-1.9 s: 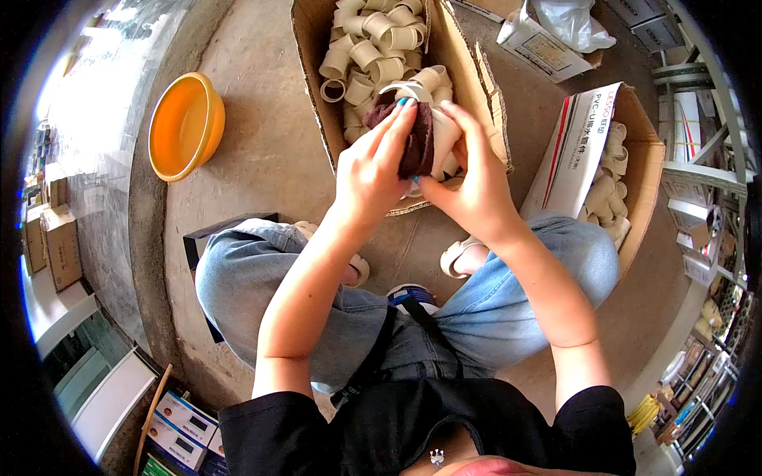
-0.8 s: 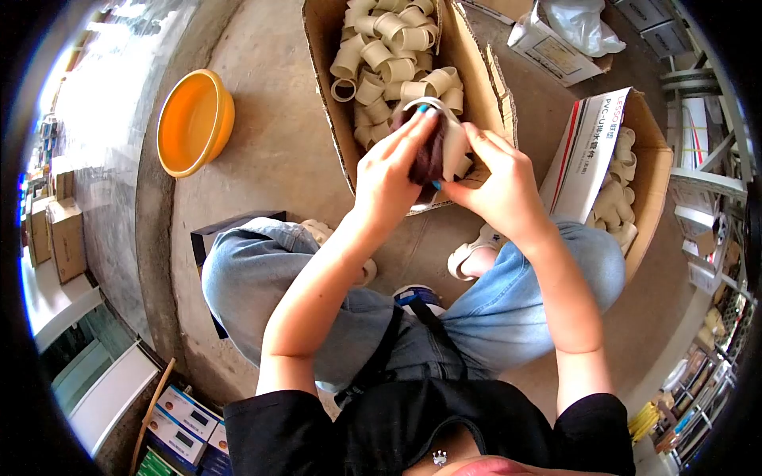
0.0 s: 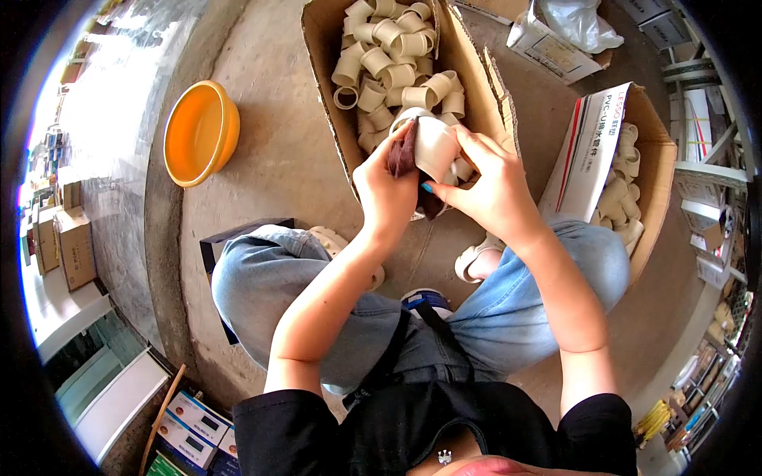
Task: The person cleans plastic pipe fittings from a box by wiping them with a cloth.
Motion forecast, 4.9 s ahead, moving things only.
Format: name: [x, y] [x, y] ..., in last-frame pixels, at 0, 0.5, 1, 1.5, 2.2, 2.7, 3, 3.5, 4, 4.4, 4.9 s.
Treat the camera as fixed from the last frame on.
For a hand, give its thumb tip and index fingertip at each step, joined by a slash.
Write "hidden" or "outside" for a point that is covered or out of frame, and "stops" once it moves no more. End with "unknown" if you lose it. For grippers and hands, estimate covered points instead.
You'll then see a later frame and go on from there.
dark brown cloth: [404, 155] [420, 146] [433, 142] [407, 140] [446, 173] [401, 144] [438, 146] [403, 152] [420, 120] [411, 156] [431, 121]
bunch of white plastic pipe fittings: [435, 146] [450, 152] [451, 147] [441, 143] [453, 185] [437, 139] [457, 150] [441, 152] [449, 184] [444, 156] [460, 173]
left hand: [410, 162]/[411, 125] [413, 152]/[419, 113] [417, 162]/[432, 114] [419, 152]/[418, 108] [430, 175]/[450, 144] [414, 156]/[412, 120] [425, 169]/[446, 133] [420, 162]/[418, 121] [420, 180]/[447, 145] [423, 164]/[417, 122] [424, 176]/[450, 139]
right hand: [437, 184]/[455, 130] [437, 187]/[458, 126] [441, 174]/[459, 120] [435, 175]/[461, 119] [442, 196]/[448, 151] [434, 176]/[454, 116] [438, 187]/[454, 126] [433, 184]/[459, 124] [439, 197]/[443, 145] [438, 185]/[452, 131] [440, 190]/[453, 144]

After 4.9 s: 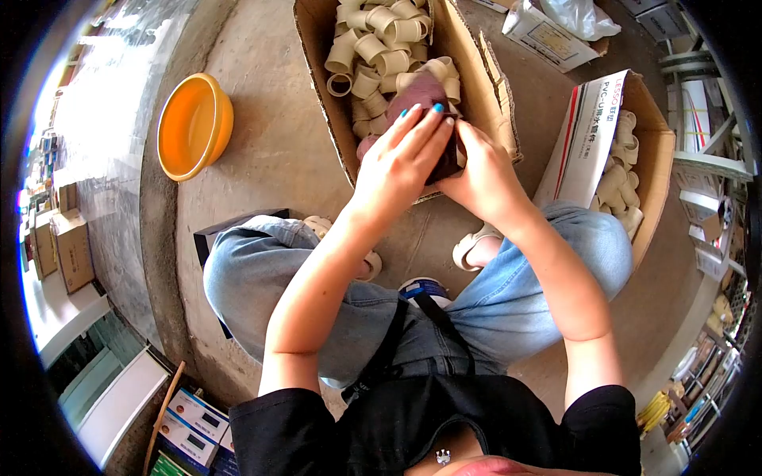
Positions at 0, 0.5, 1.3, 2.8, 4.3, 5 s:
dark brown cloth: [426, 100] [389, 124] [408, 132] [433, 116] [425, 126] [394, 119]
bunch of white plastic pipe fittings: [457, 152] [430, 132] [443, 132] [431, 194] [449, 123] [436, 119]
left hand: [420, 156]/[446, 118] [417, 146]/[409, 109] [420, 139]/[413, 95] [422, 157]/[446, 119] [416, 139]/[421, 92] [419, 126]/[422, 103]
right hand: [437, 170]/[450, 123] [434, 167]/[451, 103] [443, 164]/[452, 105] [437, 181]/[446, 135] [428, 157]/[454, 94] [428, 154]/[459, 96]

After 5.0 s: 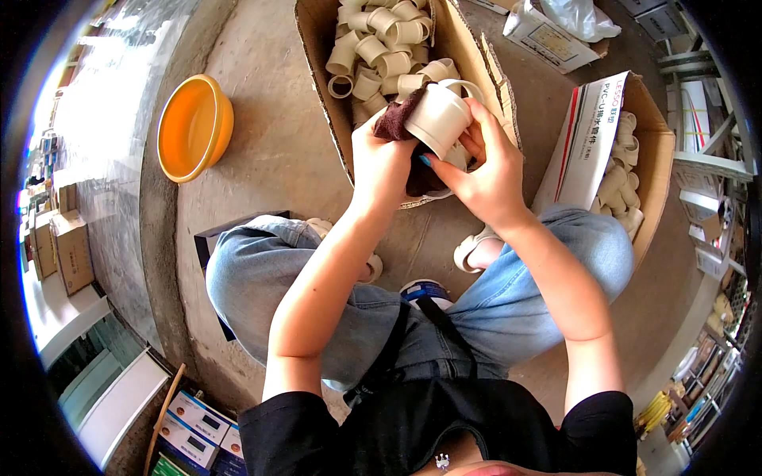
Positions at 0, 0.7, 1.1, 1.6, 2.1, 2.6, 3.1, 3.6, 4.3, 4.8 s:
dark brown cloth: [398, 121] [437, 128] [404, 137] [352, 140] [323, 129] [429, 171] [414, 176] [358, 149] [357, 130] [361, 122]
bunch of white plastic pipe fittings: [439, 121] [459, 139] [437, 113] [439, 121] [439, 122] [450, 120] [435, 132] [414, 130] [425, 137] [462, 108]
left hand: [423, 128]/[425, 106] [423, 137]/[431, 96] [423, 120]/[417, 92] [335, 132]/[328, 102] [326, 144]/[313, 101] [421, 185]/[433, 148] [419, 182]/[423, 158] [381, 138]/[382, 125] [362, 108]/[380, 116] [384, 122]/[382, 108]
right hand: [431, 157]/[463, 99] [439, 156]/[458, 103] [427, 151]/[458, 94] [451, 124]/[457, 89] [448, 125]/[469, 84] [449, 132]/[457, 106] [424, 158]/[453, 114] [433, 147]/[450, 106] [421, 155]/[437, 110] [502, 96]/[462, 87]

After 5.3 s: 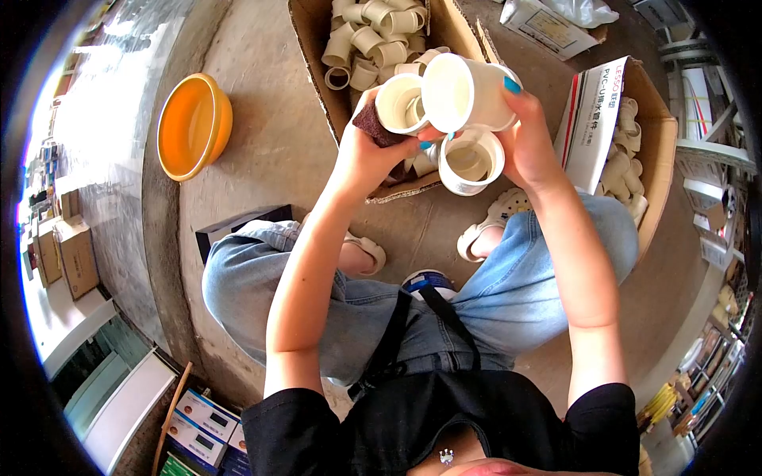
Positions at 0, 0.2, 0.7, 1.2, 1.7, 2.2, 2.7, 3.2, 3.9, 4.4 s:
dark brown cloth: [376, 129] [367, 128] [346, 126] [377, 171] [324, 110] [449, 107] [450, 126] [414, 100] [445, 111] [408, 102]
bunch of white plastic pipe fittings: [455, 113] [449, 103] [418, 103] [419, 130] [427, 116] [467, 154] [473, 141] [453, 147] [468, 143] [434, 152]
left hand: [424, 140]/[404, 92] [415, 138]/[390, 91] [399, 135]/[379, 98] [401, 125]/[395, 118] [303, 93]/[318, 80] [455, 151]/[463, 111] [480, 158]/[457, 82] [434, 86]/[443, 90] [479, 189]/[464, 89] [422, 98]/[429, 113]
right hand: [500, 81]/[449, 82] [501, 73]/[448, 76] [489, 76]/[487, 59] [448, 120]/[435, 118] [464, 97]/[442, 99] [486, 90]/[460, 91] [479, 96]/[453, 118] [474, 105]/[457, 146] [502, 89]/[464, 88] [444, 161]/[428, 153]

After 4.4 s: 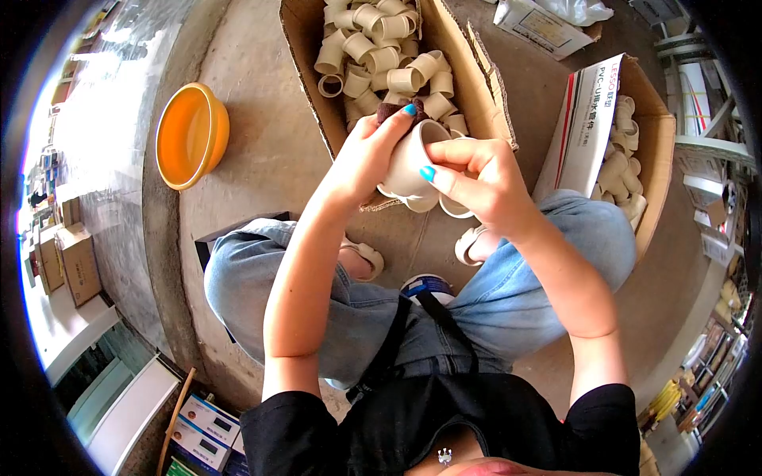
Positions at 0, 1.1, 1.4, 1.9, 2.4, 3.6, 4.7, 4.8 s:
dark brown cloth: [394, 113] [418, 152] [422, 155] [427, 134] [413, 144] [396, 128] [397, 136] [398, 121]
bunch of white plastic pipe fittings: [419, 164] [437, 119] [446, 116] [453, 137] [439, 129] [413, 170] [404, 182] [412, 158]
left hand: [407, 109]/[416, 123] [407, 143]/[417, 100] [425, 156]/[422, 102] [433, 172]/[440, 115] [445, 173]/[423, 98] [383, 94]/[395, 116] [363, 99]/[401, 119] [354, 95]/[400, 99]
right hand: [429, 173]/[414, 164] [432, 113]/[439, 120] [443, 124]/[440, 107] [461, 105]/[442, 113] [429, 136]/[428, 111] [402, 209]/[402, 122] [399, 247]/[399, 99] [401, 190]/[424, 86]

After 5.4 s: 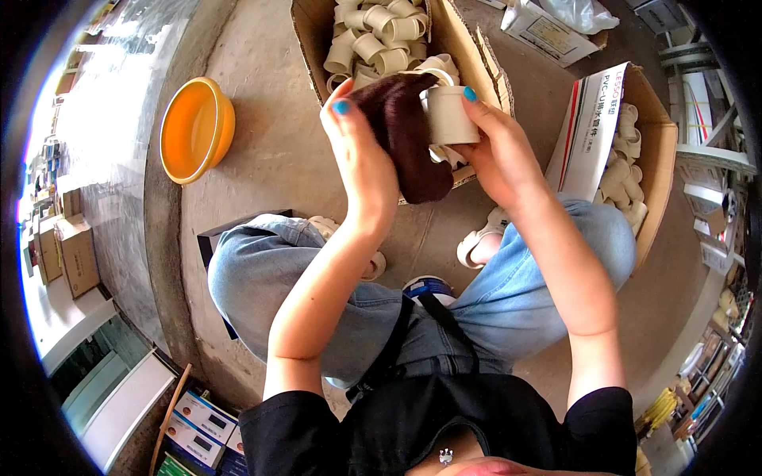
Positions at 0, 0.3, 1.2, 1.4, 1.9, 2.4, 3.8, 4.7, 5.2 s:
dark brown cloth: [402, 131] [432, 121] [415, 130] [417, 131] [417, 106] [407, 114] [420, 129] [403, 122] [467, 126]
bunch of white plastic pipe fittings: [449, 117] [451, 109] [444, 144] [440, 150] [452, 137] [427, 140] [444, 150] [443, 126] [467, 132]
left hand: [343, 104]/[360, 82] [445, 126]/[413, 90] [412, 89]/[411, 97] [415, 87]/[423, 100] [435, 105]/[393, 93] [377, 83]/[422, 100] [398, 87]/[400, 70] [403, 82]/[404, 65] [472, 150]/[479, 116]
right hand: [468, 95]/[448, 100] [455, 114]/[447, 104] [449, 123]/[439, 102] [460, 180]/[445, 96] [440, 156]/[447, 88] [431, 175]/[460, 120] [432, 158]/[445, 111] [429, 155]/[441, 109] [437, 148]/[455, 111]

